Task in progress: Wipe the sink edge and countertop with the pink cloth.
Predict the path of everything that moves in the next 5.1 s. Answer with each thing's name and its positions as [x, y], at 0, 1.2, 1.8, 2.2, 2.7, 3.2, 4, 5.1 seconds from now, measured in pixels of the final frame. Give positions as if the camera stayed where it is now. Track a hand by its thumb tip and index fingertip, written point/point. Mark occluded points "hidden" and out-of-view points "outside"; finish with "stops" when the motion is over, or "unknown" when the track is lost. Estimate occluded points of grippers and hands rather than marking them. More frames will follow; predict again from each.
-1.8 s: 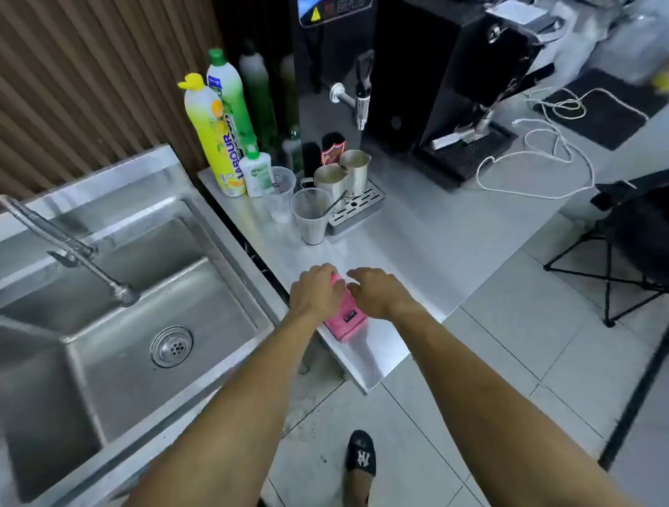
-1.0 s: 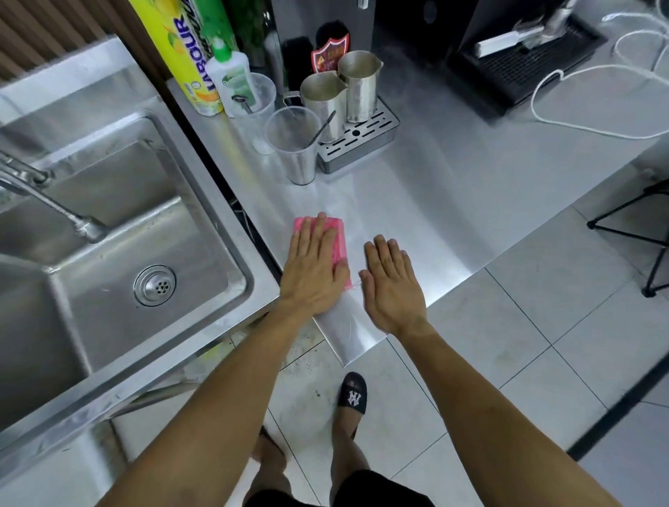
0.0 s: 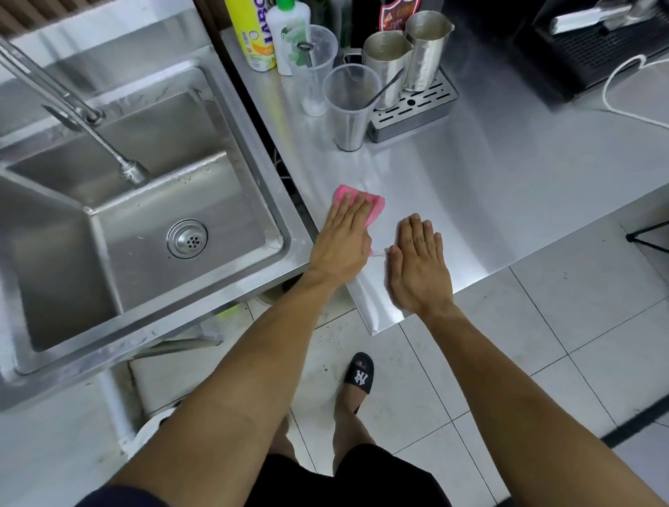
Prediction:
pink cloth: [358, 207] [158, 291] [99, 322] [126, 315] [116, 319] [45, 351] [12, 355] outside
left hand: [361, 235]/[366, 203] [174, 305]/[161, 282] [114, 333]/[107, 311] [140, 333]/[136, 304] [130, 338]/[127, 309] [65, 366]/[60, 340] [18, 375]/[20, 343] [24, 371]/outside
right hand: [398, 247]/[410, 222] [235, 287]/[233, 255] [211, 295]/[212, 264] [180, 309]/[180, 281] [173, 307]/[175, 279] [90, 357]/[86, 326] [75, 366]/[63, 343] [76, 371]/[56, 356]

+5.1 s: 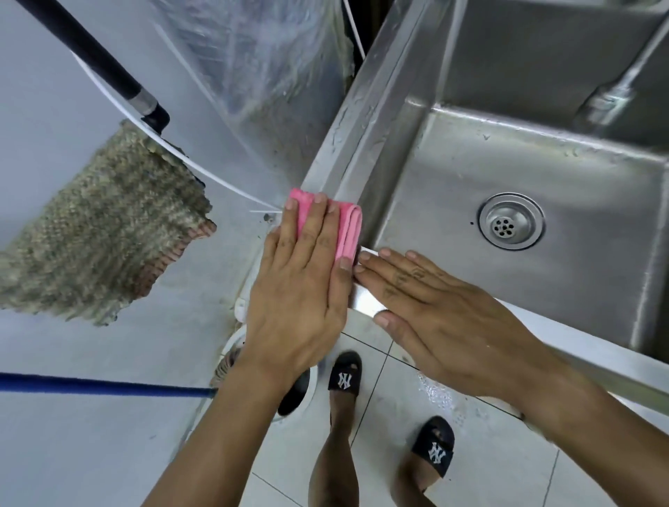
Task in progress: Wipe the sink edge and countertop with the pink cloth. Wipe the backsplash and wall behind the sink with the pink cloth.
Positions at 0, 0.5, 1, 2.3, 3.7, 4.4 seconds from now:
pink cloth: [324, 226] [353, 159] [365, 128] [327, 152] [381, 16] outside
left hand: [341, 258]/[331, 205] [363, 179]/[356, 132] [369, 146]/[370, 104] [318, 223]/[318, 172] [371, 165]/[371, 118] [393, 123]/[389, 81]
right hand: [382, 311]/[365, 263] [384, 309]/[372, 264] [385, 305]/[373, 265] [342, 163]/[328, 134] [386, 28]/outside outside

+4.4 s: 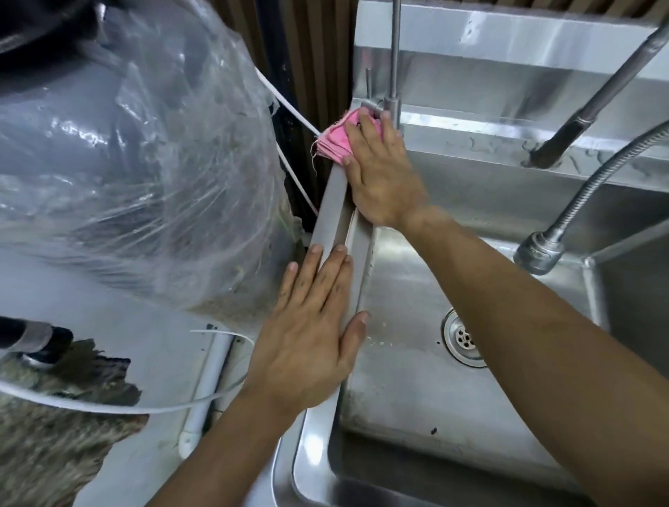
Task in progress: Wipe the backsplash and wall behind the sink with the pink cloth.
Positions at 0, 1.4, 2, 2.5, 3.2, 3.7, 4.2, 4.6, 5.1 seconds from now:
pink cloth: [347, 139] [343, 139] [352, 142] outside [380, 30] [369, 23] [415, 20] [477, 44] [402, 56]
left hand: [359, 311]/[346, 257] [371, 226]/[351, 186] [372, 227]/[352, 184] [376, 209]/[361, 182] [389, 181]/[377, 143] [390, 180]/[378, 141] [390, 182]/[377, 144] [387, 181]/[374, 149] [388, 179]/[377, 144]
right hand: [348, 154]/[355, 118] [353, 155]/[342, 120] [352, 161]/[350, 122] [466, 37]/outside [399, 74]/[374, 27] [379, 63]/[360, 4] [394, 57]/outside [465, 81]/[461, 21] [408, 100]/[361, 86]

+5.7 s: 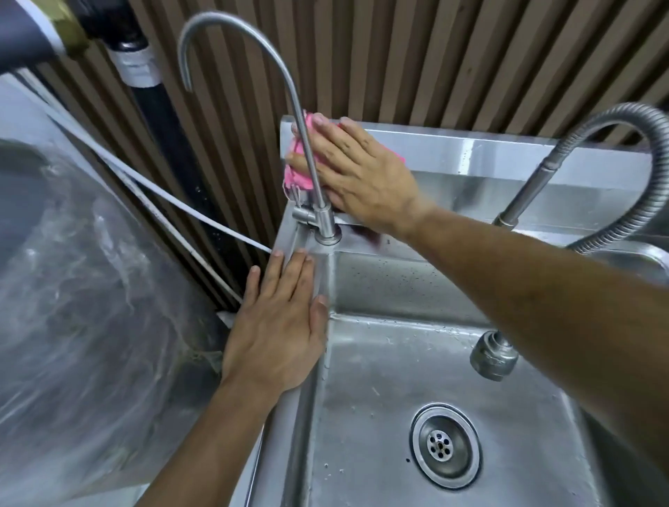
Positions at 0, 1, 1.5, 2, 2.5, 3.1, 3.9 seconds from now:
pink cloth: [326, 157] [422, 150] [473, 145] [476, 204] [668, 221] [592, 143] [650, 165]
left hand: [320, 294]/[310, 251] [327, 276]/[314, 244] [326, 272]/[316, 237] [328, 275]/[315, 244] [461, 194]/[471, 139] [466, 172]/[489, 126] [466, 173]/[489, 127]
right hand: [322, 185]/[294, 147] [394, 157]/[423, 118] [446, 151]/[481, 124] [465, 220]/[477, 184] [668, 222]/outside [556, 166]/[605, 121] [641, 172]/outside

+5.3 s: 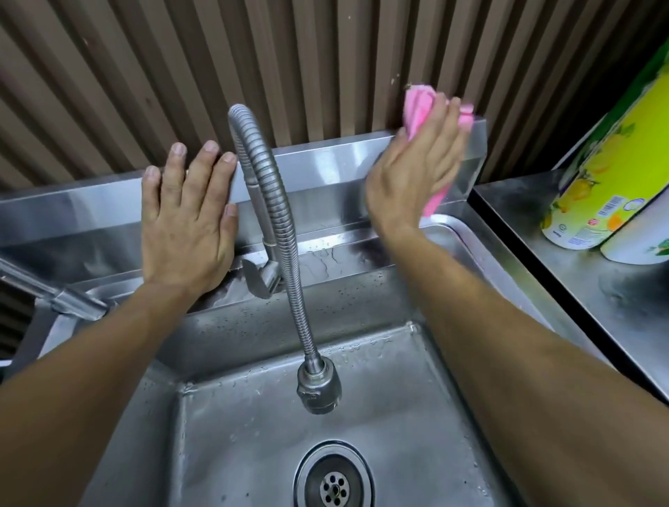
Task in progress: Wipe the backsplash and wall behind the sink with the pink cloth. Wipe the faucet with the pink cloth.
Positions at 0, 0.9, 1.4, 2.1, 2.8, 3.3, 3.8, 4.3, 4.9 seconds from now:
pink cloth: [432, 134] [378, 153] [372, 297] [104, 279] [128, 313] [145, 294] [133, 291] [149, 293] [30, 341]
left hand: [228, 205]/[217, 150] [218, 210]/[216, 161] [95, 365]/[92, 312] [56, 411]/[58, 354] [59, 406]/[51, 350] [56, 408]/[39, 353] [62, 404]/[44, 353] [60, 409]/[49, 355] outside/[4, 431]
right hand: [410, 133]/[448, 101] [394, 174]/[377, 124] [388, 324]/[358, 272] [75, 264]/[104, 241] [101, 325]/[104, 291] [137, 339]/[137, 284] [138, 343]/[102, 289] [140, 342]/[128, 285] [55, 376]/outside

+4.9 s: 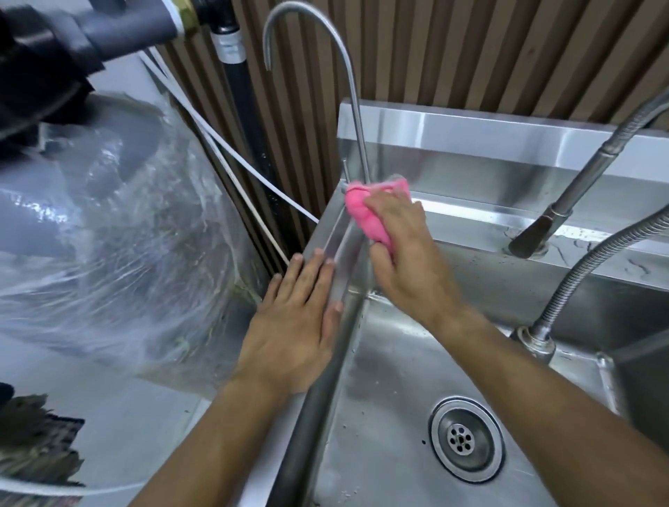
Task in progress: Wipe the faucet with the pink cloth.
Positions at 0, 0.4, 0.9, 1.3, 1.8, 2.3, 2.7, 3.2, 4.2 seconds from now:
pink cloth: [375, 209] [326, 201] [332, 203] [329, 213] [332, 197] [424, 219] [429, 208] [488, 231] [474, 234]
left hand: [336, 301]/[329, 257] [325, 322]/[318, 276] [331, 307]/[323, 260] [330, 309]/[323, 259] [333, 310]/[325, 261] [333, 310]/[326, 267] [368, 240]/[356, 212] stops
right hand: [376, 238]/[357, 195] [312, 216]/[316, 191] [316, 217]/[328, 188] [329, 233]/[326, 199] [313, 210]/[324, 181] [445, 215]/[443, 189] [412, 226]/[427, 202] [461, 217]/[517, 201] [445, 223]/[465, 211]

